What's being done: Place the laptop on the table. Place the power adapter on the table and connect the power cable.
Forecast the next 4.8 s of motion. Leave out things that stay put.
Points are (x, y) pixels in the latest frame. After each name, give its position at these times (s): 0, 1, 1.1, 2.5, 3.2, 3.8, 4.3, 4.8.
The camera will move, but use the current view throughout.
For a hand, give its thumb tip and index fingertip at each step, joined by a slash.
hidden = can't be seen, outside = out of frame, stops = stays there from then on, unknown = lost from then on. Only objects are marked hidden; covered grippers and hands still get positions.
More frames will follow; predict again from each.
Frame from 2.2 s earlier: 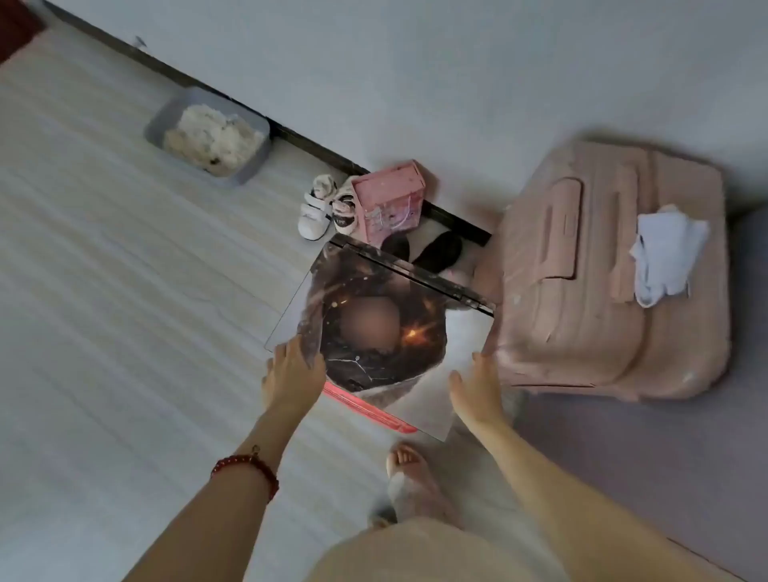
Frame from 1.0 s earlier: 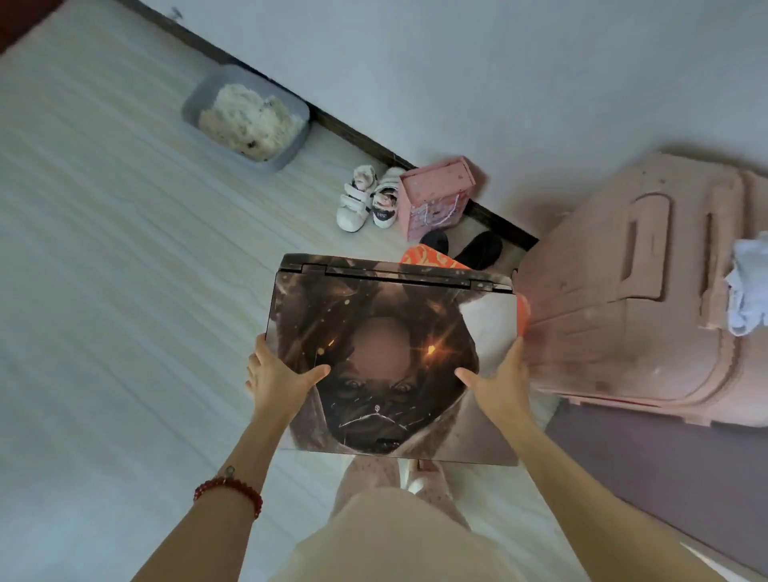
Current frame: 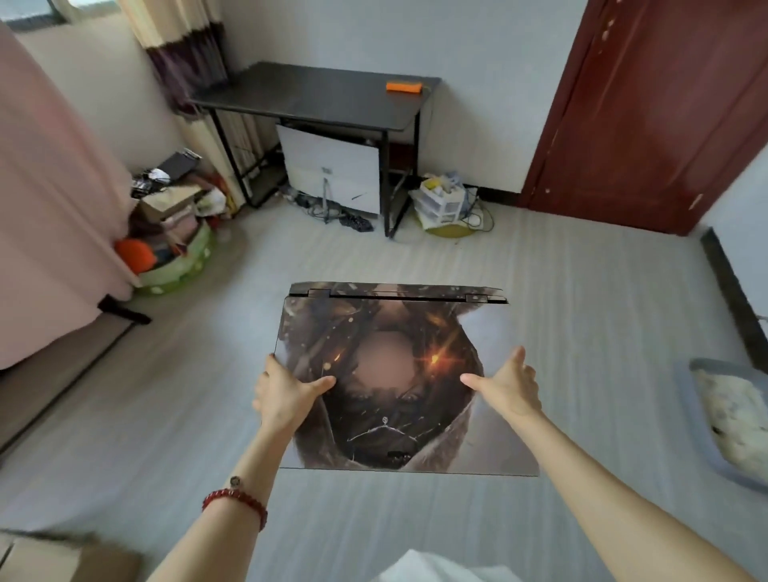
laptop with printed lid: (398, 377) (262, 95) (257, 82) (307, 65) (311, 67) (303, 56) hidden hidden
left hand: (336, 373)/(280, 358) (234, 121)/(202, 122) (231, 105)/(203, 107) (296, 77)/(285, 78) (298, 83)/(287, 82) (239, 83)/(235, 84) (162, 133)/(158, 140) (135, 178)/(117, 191)
right hand: (460, 374)/(521, 345) (301, 115)/(329, 104) (296, 104)/(323, 94) (337, 81)/(347, 83) (335, 85)/(351, 83) (264, 77)/(264, 80) (185, 113)/(183, 119) (151, 172)/(151, 168)

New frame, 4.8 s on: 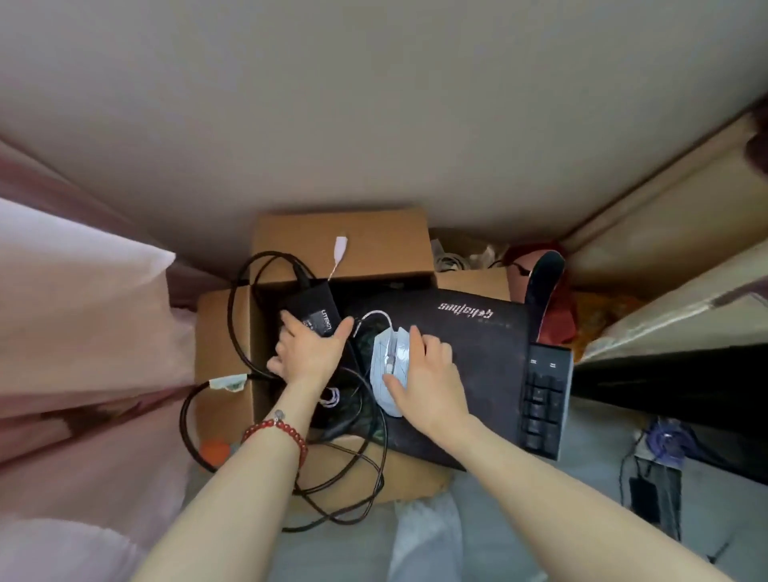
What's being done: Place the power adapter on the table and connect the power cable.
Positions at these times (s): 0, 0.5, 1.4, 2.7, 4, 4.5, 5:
black power adapter with cables: (319, 326) (313, 324) (449, 446) hidden hidden outside outside
left hand: (349, 317)/(280, 312) (341, 301)/(275, 301) (518, 526)/(523, 331) unknown
right hand: (385, 368)/(415, 321) (374, 359)/(405, 311) (557, 248)/(521, 213) unknown

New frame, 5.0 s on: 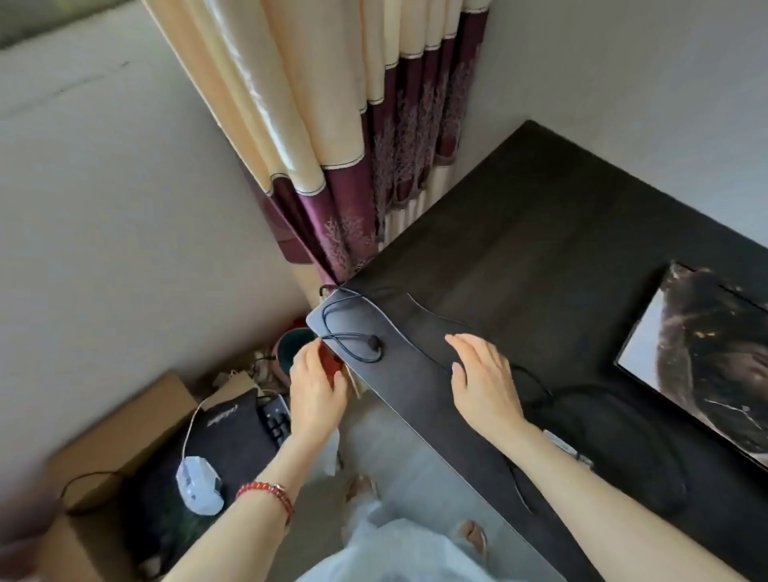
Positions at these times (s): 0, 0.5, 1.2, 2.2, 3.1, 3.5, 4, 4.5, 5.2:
left hand: (337, 372)/(318, 340) (273, 362)/(284, 362) (170, 303)/(181, 308) outside outside outside outside outside outside
right hand: (457, 364)/(450, 335) (316, 356)/(306, 338) (355, 275)/(346, 269) outside outside outside outside outside outside

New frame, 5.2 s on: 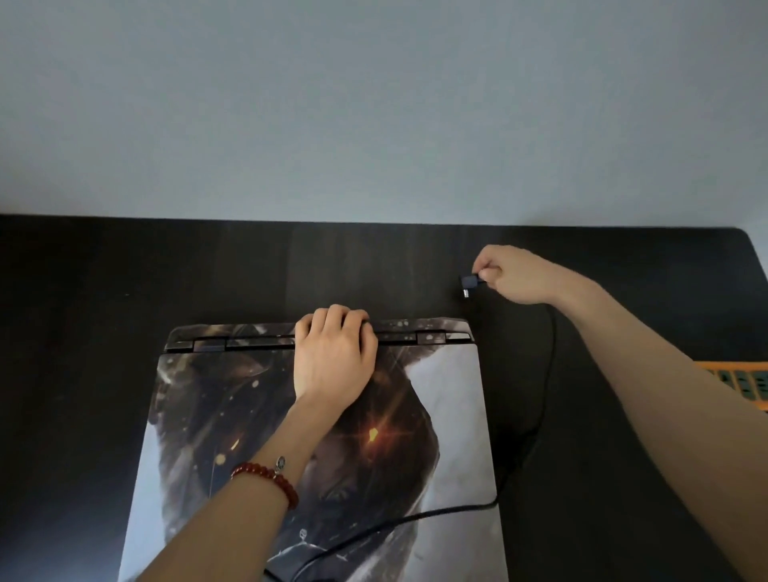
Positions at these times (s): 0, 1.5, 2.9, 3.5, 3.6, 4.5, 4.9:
left hand: (363, 325)/(359, 325) (345, 323)/(341, 327) outside outside unknown
right hand: (484, 272)/(475, 275) (393, 305)/(369, 300) outside outside outside outside outside

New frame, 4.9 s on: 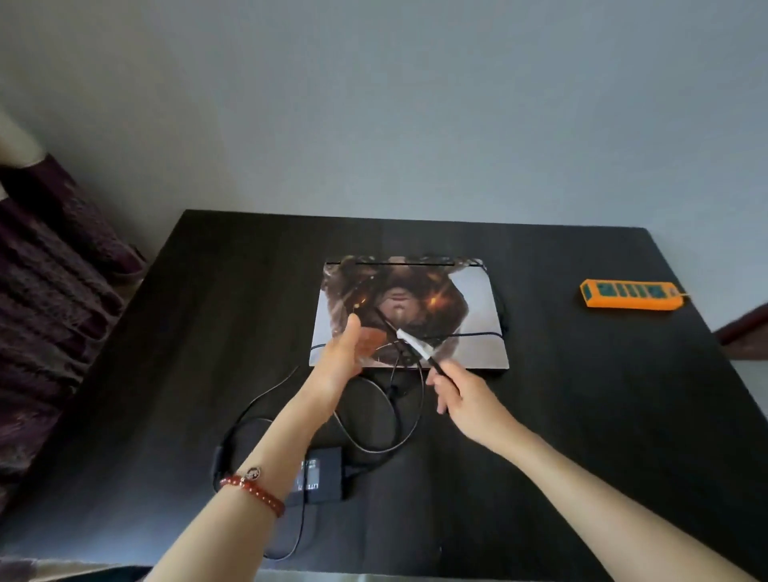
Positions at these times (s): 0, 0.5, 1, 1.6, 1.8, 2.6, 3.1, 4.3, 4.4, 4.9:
black power adapter with cables: (300, 476) (299, 483) (312, 482) (417, 365) (514, 252) (575, 232) (570, 236) (559, 240) stops
left hand: (359, 318)/(385, 337) (299, 475)/(251, 415) (327, 527)/(318, 436) (436, 399)/(414, 334) (528, 279)/(502, 229) (571, 252)/(564, 218) (559, 251)/(568, 225) (602, 263)/(590, 251) (596, 260)/(589, 253) (609, 295)/(592, 275)
right hand: (435, 375)/(427, 386) (400, 388)/(395, 394) (441, 395)/(435, 404) (603, 288)/(587, 286) (715, 210)/(696, 207) (694, 239)/(685, 241) (671, 243)/(665, 241) (654, 262)/(648, 260) (649, 261)/(643, 258) (653, 249)/(648, 248)

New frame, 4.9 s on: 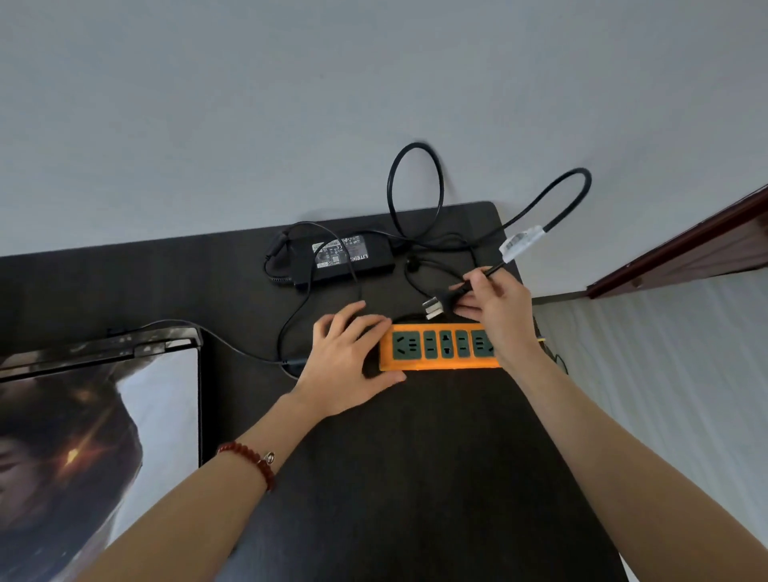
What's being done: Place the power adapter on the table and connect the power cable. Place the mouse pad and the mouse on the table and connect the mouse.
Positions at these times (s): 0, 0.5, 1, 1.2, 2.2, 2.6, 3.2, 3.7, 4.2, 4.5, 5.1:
left hand: (401, 370)/(388, 320) (398, 378)/(385, 325) (400, 379)/(383, 324) (399, 379)/(382, 324) (398, 381)/(382, 327) (397, 377)/(381, 324) (212, 514)/(206, 475) outside unknown
right hand: (472, 275)/(461, 276) (454, 307)/(443, 309) (410, 341)/(406, 334) (413, 338)/(405, 334) (407, 349)/(406, 342) (404, 349)/(402, 346) (325, 509)/(313, 484) outside outside outside outside

